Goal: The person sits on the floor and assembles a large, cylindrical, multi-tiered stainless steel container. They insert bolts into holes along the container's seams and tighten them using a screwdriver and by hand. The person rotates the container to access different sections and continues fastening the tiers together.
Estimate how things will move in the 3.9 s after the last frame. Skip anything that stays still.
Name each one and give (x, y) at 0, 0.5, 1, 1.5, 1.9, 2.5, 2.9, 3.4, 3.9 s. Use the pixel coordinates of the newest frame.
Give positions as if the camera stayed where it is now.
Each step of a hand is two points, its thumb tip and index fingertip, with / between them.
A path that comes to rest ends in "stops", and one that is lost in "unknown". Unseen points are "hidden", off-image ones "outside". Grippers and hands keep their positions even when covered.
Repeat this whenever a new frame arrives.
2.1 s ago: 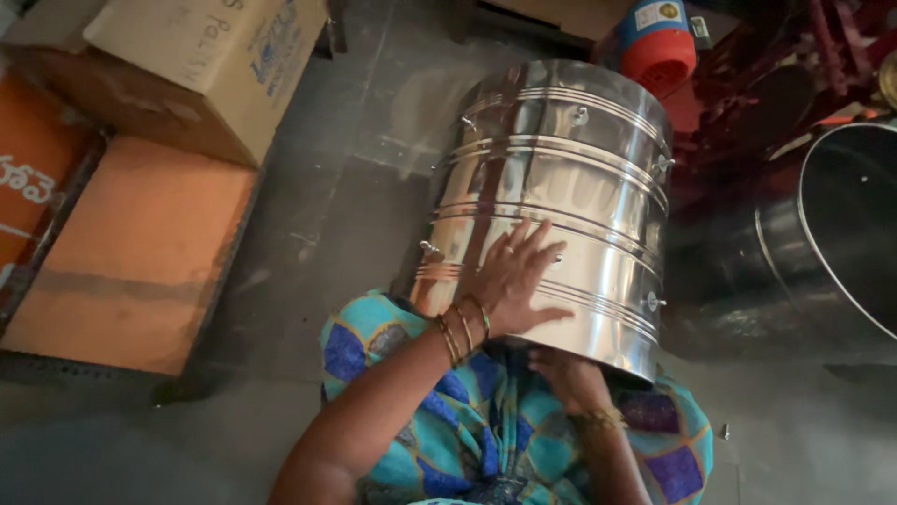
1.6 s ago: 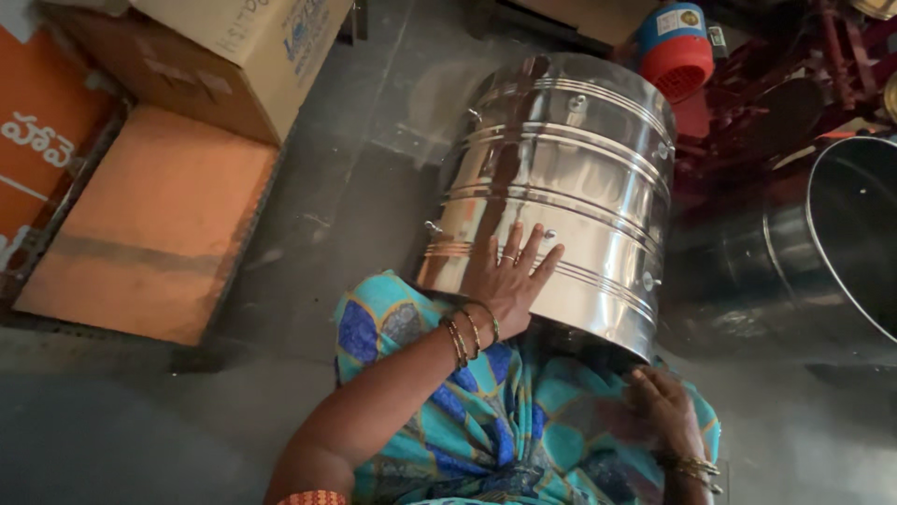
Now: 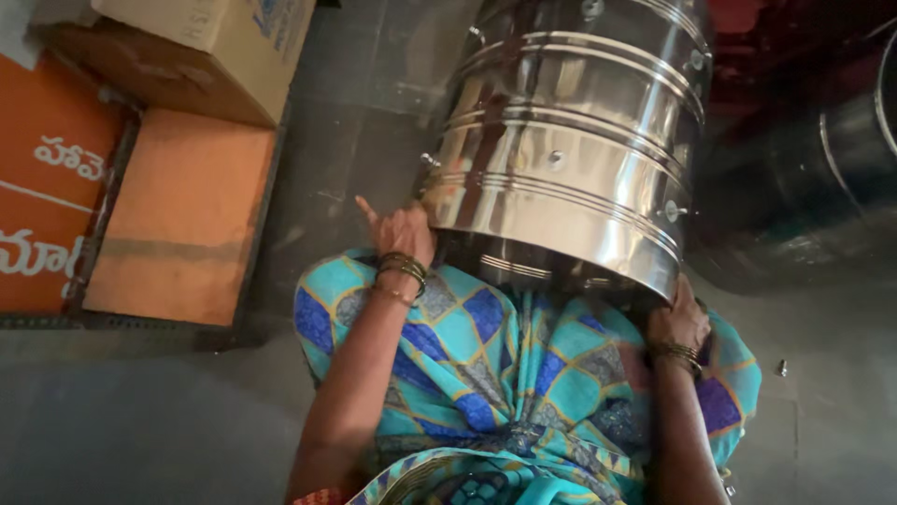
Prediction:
large ribbed stainless steel cylinder: (568, 140) (559, 153) (557, 131) (579, 149) (599, 166) (598, 160) (546, 152) (560, 150) (563, 158)
left hand: (420, 228)/(418, 225) (479, 188)/(503, 153) (538, 211)/(556, 187) (595, 263)/(608, 241) (558, 254)/(575, 221) (454, 210)/(446, 182) (469, 192)/(469, 148) (520, 216)/(533, 189) (550, 254)/(581, 224)
right hand: (664, 295)/(676, 275) (585, 324)/(597, 311) (624, 293)/(642, 284) (665, 302)/(683, 287) (685, 322)/(707, 321) (676, 304)/(702, 312) (636, 306)/(658, 305) (617, 313)/(637, 288) (643, 309)/(659, 295)

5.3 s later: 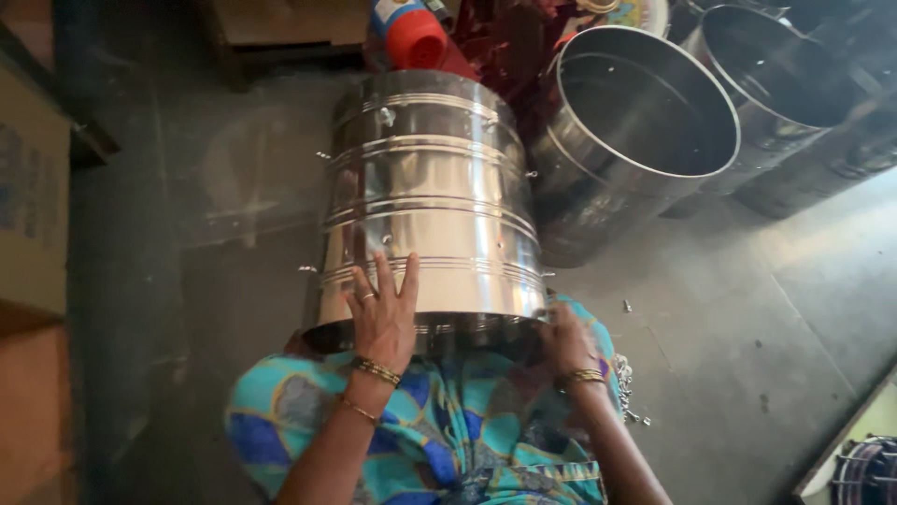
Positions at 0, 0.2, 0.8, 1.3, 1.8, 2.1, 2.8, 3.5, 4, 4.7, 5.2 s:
large ribbed stainless steel cylinder: (428, 210) (420, 212) (428, 197) (452, 190) (446, 183) (448, 185) (442, 184) (424, 209) (410, 190) stops
eye bolt with washer: hidden hidden hidden hidden hidden hidden hidden (626, 425) (498, 374) (460, 239) (455, 238)
left hand: (395, 301)/(408, 255) (389, 299)/(403, 253) (384, 300)/(382, 254) (378, 288)/(360, 238) (388, 271)/(357, 231) (390, 263)/(359, 235) (396, 250)/(362, 223) (379, 284)/(351, 231) (491, 398)/(484, 380) (460, 254)/(453, 238) (455, 242)/(437, 213)
right hand: (536, 323)/(549, 315) (536, 315)/(539, 303) (547, 297)/(548, 281) (597, 307)/(598, 296) (624, 434)/(621, 434) (585, 439)/(583, 440) (603, 423)/(609, 426) (636, 425)/(631, 412) (521, 383)/(513, 341) (468, 250)/(466, 229) (469, 241)/(469, 231)

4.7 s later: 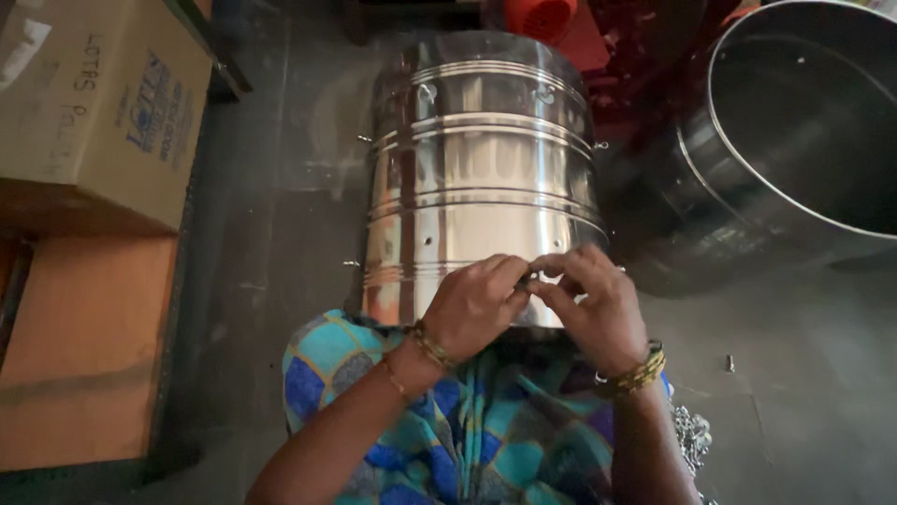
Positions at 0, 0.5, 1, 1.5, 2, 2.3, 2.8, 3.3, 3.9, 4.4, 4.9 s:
large ribbed stainless steel cylinder: (481, 185) (481, 185) (481, 185) (502, 202) (504, 202) (502, 200) (508, 192) (521, 191) (517, 195) (518, 206) (503, 214)
eye bolt with washer: (530, 278) (527, 270) (541, 265) (596, 261) (574, 259) (574, 248) stops
left hand: (525, 296)/(521, 278) (525, 275)/(512, 241) (530, 271)/(535, 222) (542, 294)/(539, 237) (541, 291)/(540, 236) (538, 289)/(535, 241) (524, 266)/(532, 229) (548, 248)/(559, 220) (590, 249)/(600, 244) (589, 235)/(600, 226) (576, 230)/(590, 223)
right hand: (536, 292)/(538, 268) (542, 275)/(544, 265) (554, 273)/(558, 263) (608, 264)/(613, 255) (583, 262)/(584, 249) (621, 268)/(622, 250) (685, 453)/(686, 448) (618, 495)/(610, 490) (600, 468)/(610, 467) (598, 467)/(615, 477) (636, 472)/(638, 473)

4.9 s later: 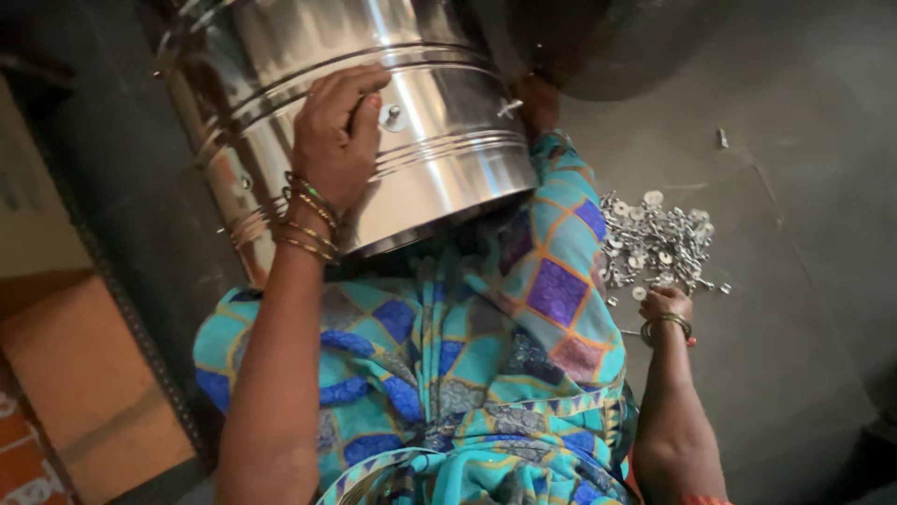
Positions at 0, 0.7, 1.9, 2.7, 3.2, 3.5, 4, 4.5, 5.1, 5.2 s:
large ribbed stainless steel cylinder: (343, 112) (359, 64) (294, 132) (320, 139) stops
eye bolt with washer: (392, 115) (397, 109) (387, 146) hidden hidden hidden hidden hidden hidden hidden
left hand: (369, 99)/(381, 79) (368, 91)/(379, 76) (391, 144)/(393, 116) (427, 140)/(417, 124) stops
right hand: (638, 281)/(641, 280) (613, 282)/(615, 283) (473, 301)/(468, 299) (460, 188)/(460, 163) (436, 209)/(434, 179) (451, 201)/(450, 165) (450, 212)/(443, 172) (441, 211)/(436, 172) (467, 199)/(467, 168) (477, 199)/(479, 169)

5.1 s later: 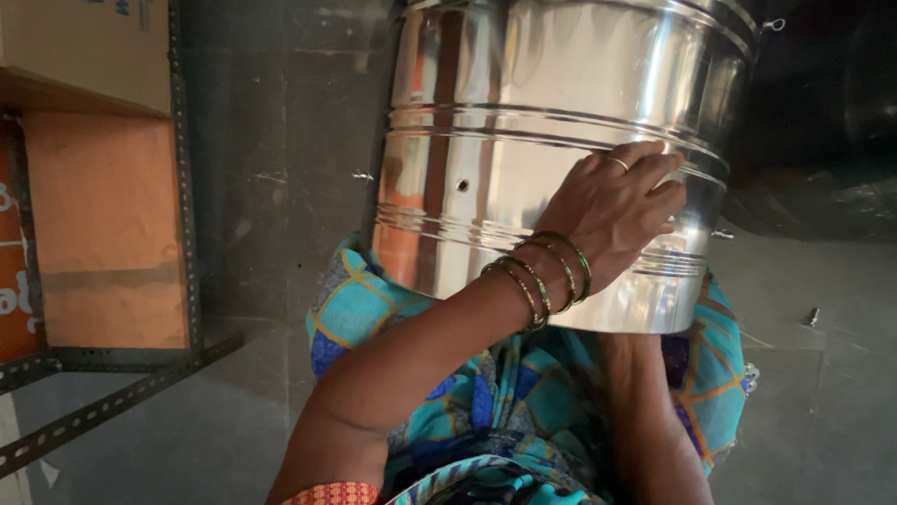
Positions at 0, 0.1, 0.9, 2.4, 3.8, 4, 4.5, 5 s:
large ribbed stainless steel cylinder: (558, 144) (557, 145) (561, 145) (560, 149) (557, 173) stops
right hand: (590, 252)/(610, 224) (596, 255)/(615, 229) (581, 255)/(605, 219) (574, 256)/(593, 220) (565, 252)/(582, 220) (571, 256)/(594, 221) stops

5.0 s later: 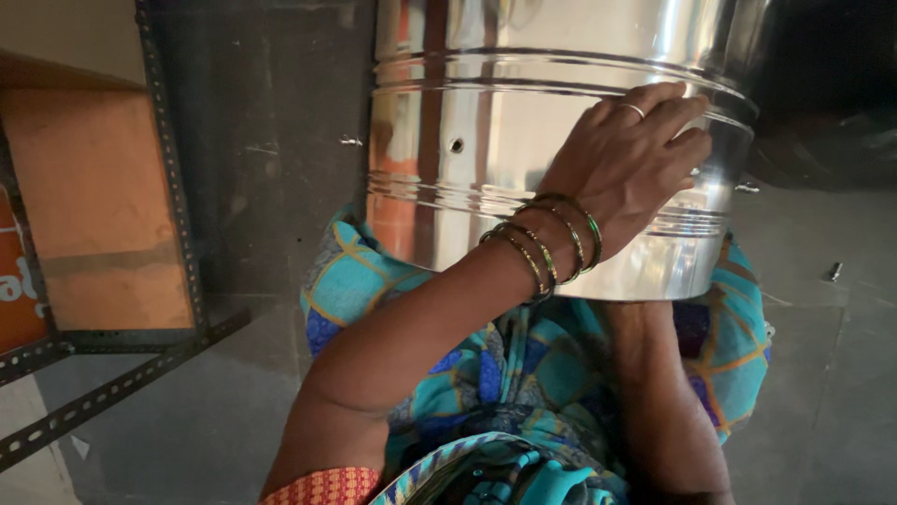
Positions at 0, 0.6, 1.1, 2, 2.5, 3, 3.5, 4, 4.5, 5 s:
large ribbed stainless steel cylinder: (561, 121) (566, 108) (661, 96) (672, 46) (663, 54) (667, 58) (667, 57) (651, 60) (656, 62) (671, 79)
eye bolt with washer: hidden (690, 156) (706, 143) (738, 119) stops
left hand: (682, 176)/(688, 149) (702, 177)/(705, 127) (706, 132)/(701, 111) (553, 124)/(531, 47) (563, 127)/(538, 57) (563, 128)/(539, 55) (563, 128)/(538, 53) (559, 127)/(535, 59) (564, 129)/(538, 58) (574, 146)/(549, 71)
right hand: (581, 217)/(605, 175) (590, 191)/(608, 163) (686, 344)/(666, 315) (660, 345)/(660, 342) (649, 328)/(665, 322) (639, 336)/(652, 334) (684, 346)/(678, 344) (646, 306)/(652, 309) (642, 296)/(647, 307) (728, 284)/(730, 290)

